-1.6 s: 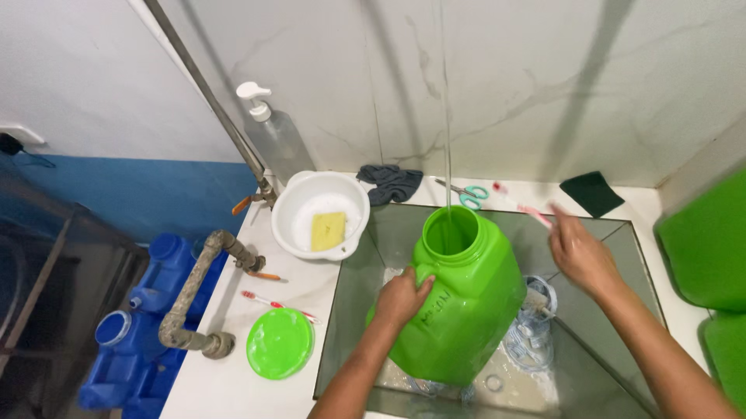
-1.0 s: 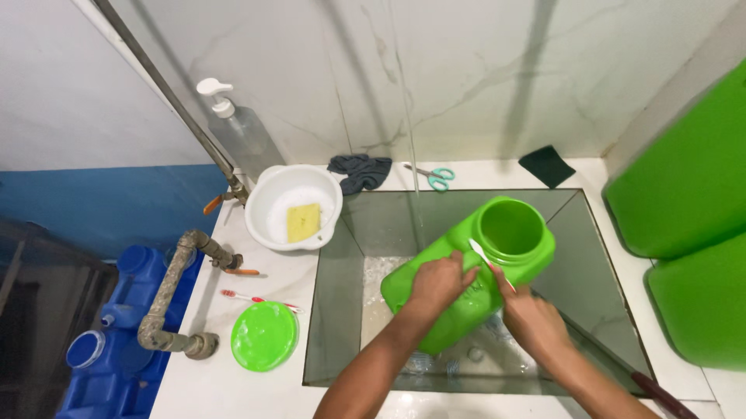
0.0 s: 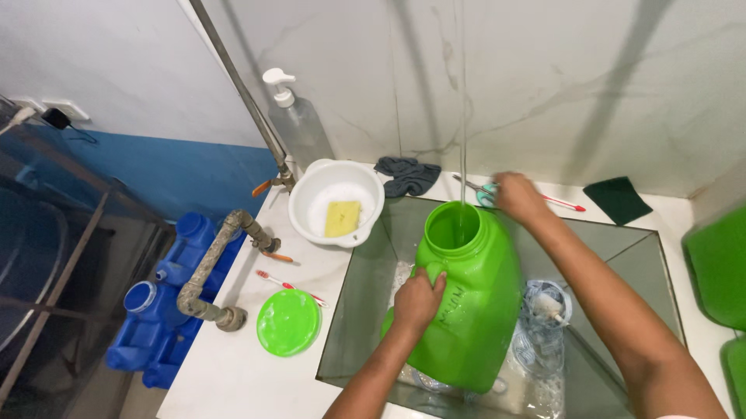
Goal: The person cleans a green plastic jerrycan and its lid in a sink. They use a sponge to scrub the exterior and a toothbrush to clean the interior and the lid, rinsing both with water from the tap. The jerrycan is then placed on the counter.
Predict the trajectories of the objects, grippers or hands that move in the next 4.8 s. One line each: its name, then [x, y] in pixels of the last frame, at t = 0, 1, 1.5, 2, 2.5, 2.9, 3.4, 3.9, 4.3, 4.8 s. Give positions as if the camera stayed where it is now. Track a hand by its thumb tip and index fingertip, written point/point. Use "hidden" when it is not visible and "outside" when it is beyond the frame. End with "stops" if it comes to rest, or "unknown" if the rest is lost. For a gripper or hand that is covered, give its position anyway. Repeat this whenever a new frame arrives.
green plastic jerrycan: [460, 300] [459, 304] [500, 303] [467, 295] [461, 308] [435, 269] [380, 262] [357, 243] [449, 280] [566, 296]
left hand: [443, 275]/[424, 282] [432, 284]/[415, 269] [501, 268]/[501, 246] [447, 256]/[441, 256] [330, 239]/[337, 234] [379, 299]/[400, 305] [250, 343]/[290, 325] [247, 350]/[276, 334] [253, 315]/[277, 288] outside
right hand: [502, 190]/[495, 184] [464, 198]/[461, 206] [463, 188]/[458, 198] [468, 271]/[458, 241] [467, 281]/[449, 239] [424, 203]/[430, 163] [450, 101]/[459, 85] [423, 84]/[448, 72] [551, 215]/[550, 194] [610, 284]/[596, 273]

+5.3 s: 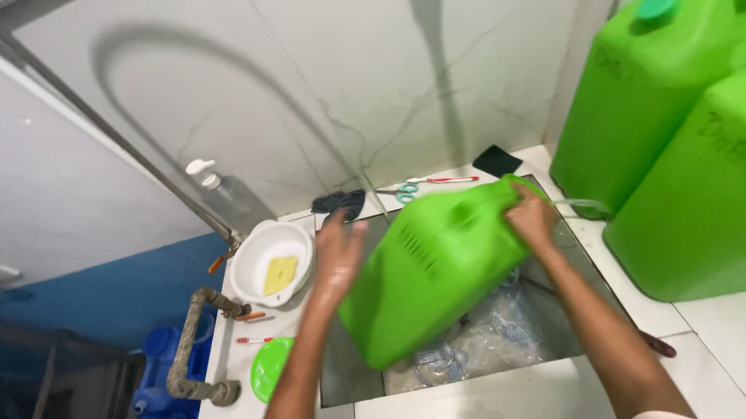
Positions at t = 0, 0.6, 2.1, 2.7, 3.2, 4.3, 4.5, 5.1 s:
green plastic jerrycan: [434, 265] [416, 293] [405, 301] [358, 303] [382, 307] [309, 346] [306, 342] [336, 310]
teal-handled scissors: [400, 192] [400, 192] [400, 192] [400, 192] [400, 192] [395, 202] [419, 206] [482, 256]
left hand: [361, 227]/[340, 214] [379, 287]/[368, 281] [389, 313]/[377, 307] [312, 336]/[304, 325] [318, 295]/[308, 306] [188, 366]/[184, 353] [184, 350]/[184, 340] [200, 319]/[191, 321]
right hand: [503, 199]/[511, 180] [383, 212]/[382, 222] [372, 199]/[372, 207] [418, 219]/[409, 212] [458, 257]/[462, 245] [403, 209]/[404, 206] [425, 216]/[429, 209] [505, 264]/[496, 244]

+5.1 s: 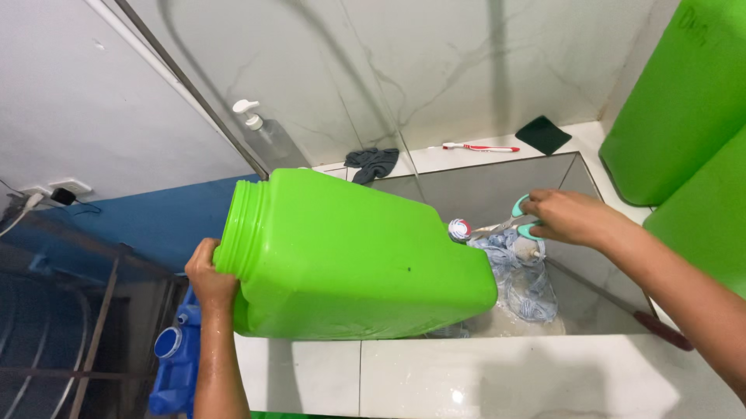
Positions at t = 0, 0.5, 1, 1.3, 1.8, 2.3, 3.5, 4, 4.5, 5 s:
green plastic jerrycan: [356, 258] [349, 258] [351, 255] [353, 255] [354, 256] [351, 261] [434, 263] [450, 236] [440, 250] [438, 244]
teal-handled scissors: [511, 222] [501, 206] [493, 211] [493, 237] [490, 201] [522, 207] [416, 152] stops
left hand: [231, 247]/[223, 248] [232, 240]/[226, 242] [234, 236]/[229, 237] [234, 233]/[230, 231] [236, 242]/[231, 238] [230, 263]/[225, 254] [391, 265]/[390, 260] [426, 206]/[408, 194] [415, 225]/[414, 236] [387, 236]/[387, 227]
right hand: [535, 235]/[529, 213] [524, 212]/[512, 195] [507, 211]/[494, 200] [507, 252]/[516, 240] [495, 218]/[488, 197] [522, 218]/[536, 220] [406, 173]/[408, 181] [403, 164]/[400, 171] [424, 226]/[405, 200] [426, 218]/[416, 189]

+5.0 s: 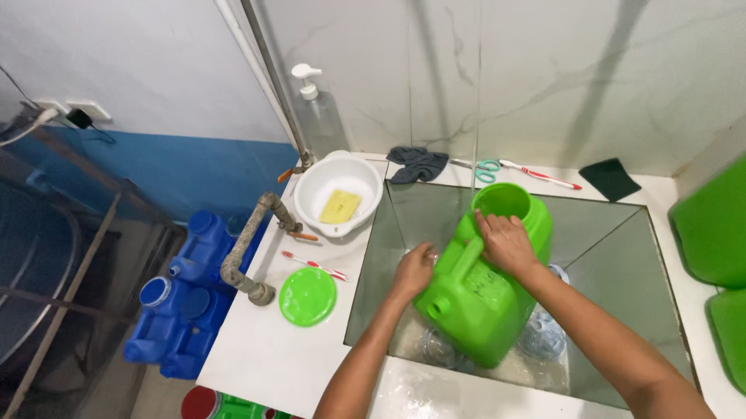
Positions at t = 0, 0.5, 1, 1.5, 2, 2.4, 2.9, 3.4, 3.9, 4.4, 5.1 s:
green plastic jerrycan: [487, 279] [504, 267] [491, 299] [416, 272] [394, 279] [410, 275] [409, 280] [437, 281] [487, 284] [497, 276] [475, 254]
dark green scouring pad: [610, 179] [610, 179] [614, 197] [570, 231] hidden hidden hidden [552, 247] [623, 184] stops
left hand: [432, 255]/[431, 244] [496, 224]/[479, 202] [446, 298]/[442, 279] [312, 298]/[312, 247] [309, 318]/[306, 277] [317, 311]/[316, 276] [317, 310]/[318, 277] [361, 298]/[362, 263] [447, 278]/[439, 254] [483, 240]/[463, 226] [387, 284]/[401, 286]
right hand: [479, 248]/[477, 213] [467, 185]/[465, 191] [610, 215]/[610, 196] [583, 230]/[570, 218] [479, 260]/[442, 285] [477, 226]/[452, 234] [527, 189]/[478, 202] [546, 242]/[536, 237] [476, 181]/[473, 186] [467, 182]/[464, 189] [458, 204]/[448, 162]

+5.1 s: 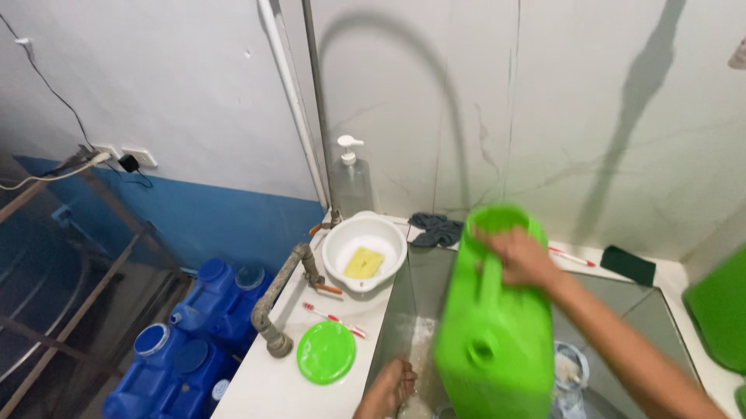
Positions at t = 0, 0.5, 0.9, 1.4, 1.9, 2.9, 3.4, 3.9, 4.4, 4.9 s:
green plastic jerrycan: [495, 320] [447, 304] [568, 306] [619, 323] [613, 308] [620, 271] [589, 328] [577, 395] [565, 409] [565, 409]
large round green lid: [326, 351] [326, 351] [326, 351] [326, 351] [326, 351] [326, 351] [326, 351] [338, 346] [464, 281] [481, 269]
left hand: [397, 348]/[409, 353] [339, 359]/[368, 350] [332, 262]/[326, 257] [305, 252]/[305, 255] [310, 265]/[298, 256] [399, 263]/[408, 250] [378, 332]/[371, 308] [357, 364]/[343, 312] [433, 256]/[469, 263] [447, 255]/[483, 257]
right hand: [480, 270]/[472, 230] [503, 193]/[512, 183] [565, 309]/[564, 299] [533, 340]/[534, 326] [534, 339]/[537, 321] [545, 356]/[547, 329] [625, 369]/[627, 339] [608, 399]/[610, 365] [515, 250]/[505, 250] [492, 239]/[483, 245]

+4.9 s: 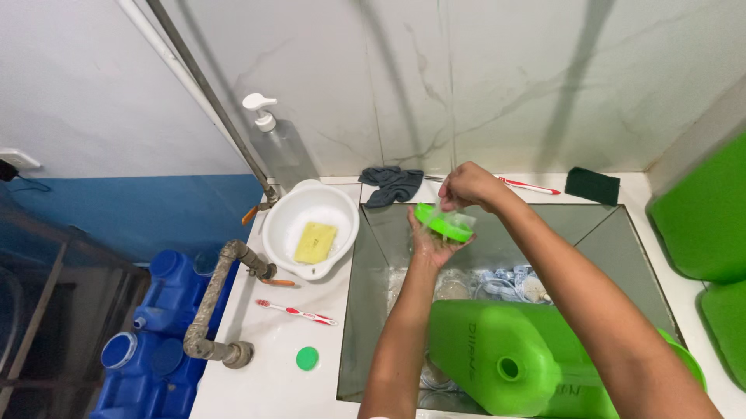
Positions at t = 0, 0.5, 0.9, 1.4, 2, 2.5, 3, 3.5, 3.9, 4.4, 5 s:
large round green lid: [444, 222] [450, 235] [450, 231] [467, 256] [468, 267] [433, 262] [382, 207] [364, 193] [388, 209] [399, 217] [385, 220]
red and white toothbrush: [525, 185] [525, 185] [525, 185] [509, 185] [500, 238] [471, 237] [437, 213] [419, 224] [417, 238] [427, 244] [430, 242]
left hand: [407, 210]/[447, 203] [425, 215]/[433, 217] [455, 214]/[451, 211] [466, 261]/[467, 252] [467, 267]/[477, 252] [415, 262]/[418, 237] [357, 214]/[365, 199] [345, 204]/[348, 185] [324, 219]/[374, 186] [333, 221]/[389, 195] [411, 258]/[392, 212]
right hand: [452, 186]/[443, 195] [454, 181]/[446, 190] [448, 177]/[442, 189] [523, 194]/[523, 191] [537, 250]/[506, 231] [505, 255]/[480, 234] [445, 242]/[439, 220] [432, 255]/[423, 227] [450, 257]/[429, 233] [458, 268]/[440, 240] [452, 271]/[439, 238]

